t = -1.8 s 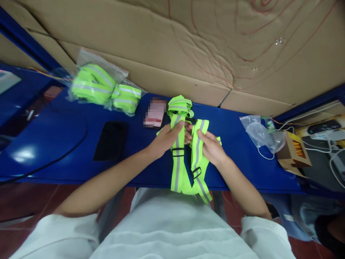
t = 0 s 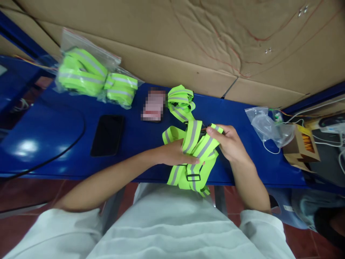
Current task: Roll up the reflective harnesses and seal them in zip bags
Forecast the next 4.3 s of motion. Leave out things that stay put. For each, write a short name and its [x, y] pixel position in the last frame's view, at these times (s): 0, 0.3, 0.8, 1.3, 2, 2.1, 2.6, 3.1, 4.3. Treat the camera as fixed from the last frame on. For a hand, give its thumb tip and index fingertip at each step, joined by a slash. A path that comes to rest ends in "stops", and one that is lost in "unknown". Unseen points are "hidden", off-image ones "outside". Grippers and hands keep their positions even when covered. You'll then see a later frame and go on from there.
neon green reflective harness: [195, 155] [198, 156] [191, 157] [199, 154] [200, 155] [198, 155] [197, 153] [199, 147] [192, 149]
left hand: [203, 164]/[205, 158] [207, 167]/[208, 170] [202, 160]/[203, 161] [210, 165]/[211, 158] [206, 168]/[203, 167] [204, 166]/[202, 164] [205, 163]/[207, 156] [202, 160]/[200, 165] [200, 162]/[201, 158]
right hand: [206, 129]/[210, 139] [210, 128]/[205, 131] [191, 156]/[187, 133] [196, 140]/[195, 136] [200, 134]/[197, 126] [199, 139]/[194, 131] [192, 144]/[191, 131] [211, 129]/[202, 139] [198, 137]/[199, 134]

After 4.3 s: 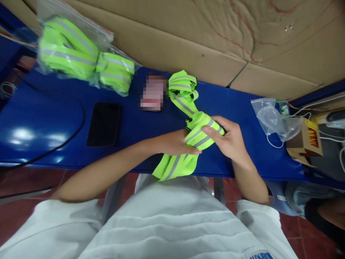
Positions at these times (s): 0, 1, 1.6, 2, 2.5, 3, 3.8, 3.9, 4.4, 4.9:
neon green reflective harness: [194, 141] [190, 146] [193, 144] [195, 139] [201, 135] [197, 134] [202, 133] [202, 135] [195, 139] [191, 137]
left hand: [203, 155]/[204, 151] [202, 155]/[203, 149] [202, 156]/[203, 149] [204, 154]/[205, 145] [207, 150]/[202, 143] [203, 150]/[199, 140] [207, 160]/[206, 148] [208, 157]/[209, 148] [206, 159]/[203, 153] [203, 156]/[198, 149]
right hand: [202, 129]/[202, 125] [189, 150]/[190, 118] [194, 146]/[190, 114] [209, 118]/[204, 124] [212, 116]/[213, 109] [216, 115]/[215, 108] [222, 114]/[224, 106] [223, 114]/[223, 107] [207, 117]/[198, 122] [188, 142]/[189, 117]

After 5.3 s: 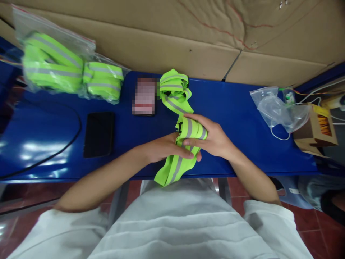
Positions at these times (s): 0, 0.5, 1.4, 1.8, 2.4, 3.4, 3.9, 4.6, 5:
neon green reflective harness: [186, 142] [192, 142] [197, 139] [200, 137] [198, 135] [194, 129] [190, 135] [191, 130] [192, 137]
left hand: [198, 159]/[200, 154] [198, 151]/[210, 150] [197, 144]/[212, 157] [200, 147]/[206, 156] [199, 155]/[202, 161] [188, 150]/[193, 138] [189, 134]/[186, 133] [197, 140]/[186, 144] [201, 143]/[202, 150]
right hand: [183, 143]/[183, 116] [191, 141]/[189, 112] [195, 124]/[203, 99] [201, 124]/[211, 94] [212, 108]/[192, 123] [210, 111]/[205, 111] [200, 116]/[200, 116] [194, 117]/[200, 114] [195, 117]/[200, 115]

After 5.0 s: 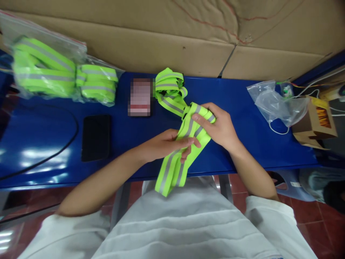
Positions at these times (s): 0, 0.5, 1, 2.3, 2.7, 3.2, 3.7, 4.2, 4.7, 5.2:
neon green reflective harness: [189, 136] [190, 125] [190, 135] [196, 133] [192, 141] [184, 134] [189, 124] [185, 135] [183, 131] [192, 117]
left hand: [198, 141]/[200, 149] [191, 132]/[183, 129] [198, 149]/[189, 148] [198, 153]/[195, 153] [195, 156]/[196, 154] [194, 148]/[193, 150] [195, 149]/[195, 148] [190, 150]/[191, 160] [192, 143]/[192, 149] [191, 126]/[191, 109]
right hand: [191, 115]/[197, 114] [196, 111]/[200, 109] [192, 114]/[199, 107] [201, 107]/[193, 116] [191, 118]/[186, 127] [179, 144]/[183, 123] [192, 117]/[188, 113] [186, 118]/[185, 113] [177, 135]/[178, 119] [192, 115]/[192, 108]

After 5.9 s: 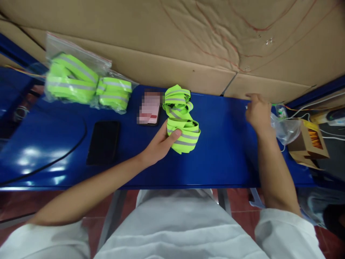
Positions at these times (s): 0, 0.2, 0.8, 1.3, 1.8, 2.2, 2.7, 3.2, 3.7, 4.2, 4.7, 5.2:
neon green reflective harness: [184, 135] [185, 142] [194, 158] [192, 164] [188, 158] [187, 152] [187, 154] [187, 153] [185, 151] [182, 142] [192, 144] [199, 138]
clear zip bag: [276, 127] [263, 120] [202, 120] [201, 125] [210, 126] [205, 130] [223, 115] [210, 107] [202, 112] [199, 120] [197, 127] [197, 141]
left hand: [184, 130]/[184, 120] [182, 132]/[182, 131] [196, 156]/[197, 150] [195, 164]/[197, 146] [195, 151]/[188, 148] [192, 145]/[181, 144] [183, 153]/[186, 143] [186, 153]/[184, 139] [184, 143]/[187, 136] [181, 132]/[173, 139] [189, 141]/[180, 147] [195, 170]/[199, 177]
right hand: [240, 105]/[237, 98] [250, 104]/[246, 104] [207, 142]/[207, 128] [205, 151]/[197, 143] [205, 162]/[201, 159] [207, 162]/[204, 159] [209, 170]/[210, 162] [209, 161]/[211, 168] [205, 157]/[204, 153] [193, 161]/[193, 157] [192, 163]/[192, 153] [201, 153]/[202, 158]

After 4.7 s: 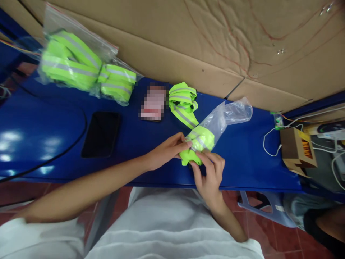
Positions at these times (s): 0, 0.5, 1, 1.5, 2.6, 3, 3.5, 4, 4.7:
neon green reflective harness: [197, 145] [204, 139] [202, 181] [188, 160] [178, 164] [178, 162] [176, 162] [176, 162] [177, 166]
clear zip bag: [208, 129] [203, 142] [207, 168] [188, 154] [179, 158] [179, 156] [177, 156] [178, 157] [178, 160]
left hand: [195, 141]/[183, 147] [198, 171]/[201, 178] [204, 156]/[206, 143] [189, 138]/[185, 136] [184, 130]/[188, 137] [181, 125]/[186, 136] [186, 134]/[186, 135] [185, 132]/[186, 136] [188, 138]/[189, 140]
right hand: [195, 164]/[196, 154] [204, 154]/[204, 160] [222, 142]/[206, 133] [204, 140]/[199, 134] [204, 141]/[205, 143] [204, 140]/[204, 142] [203, 141]/[203, 142] [205, 142]/[207, 144] [201, 144]/[204, 146]

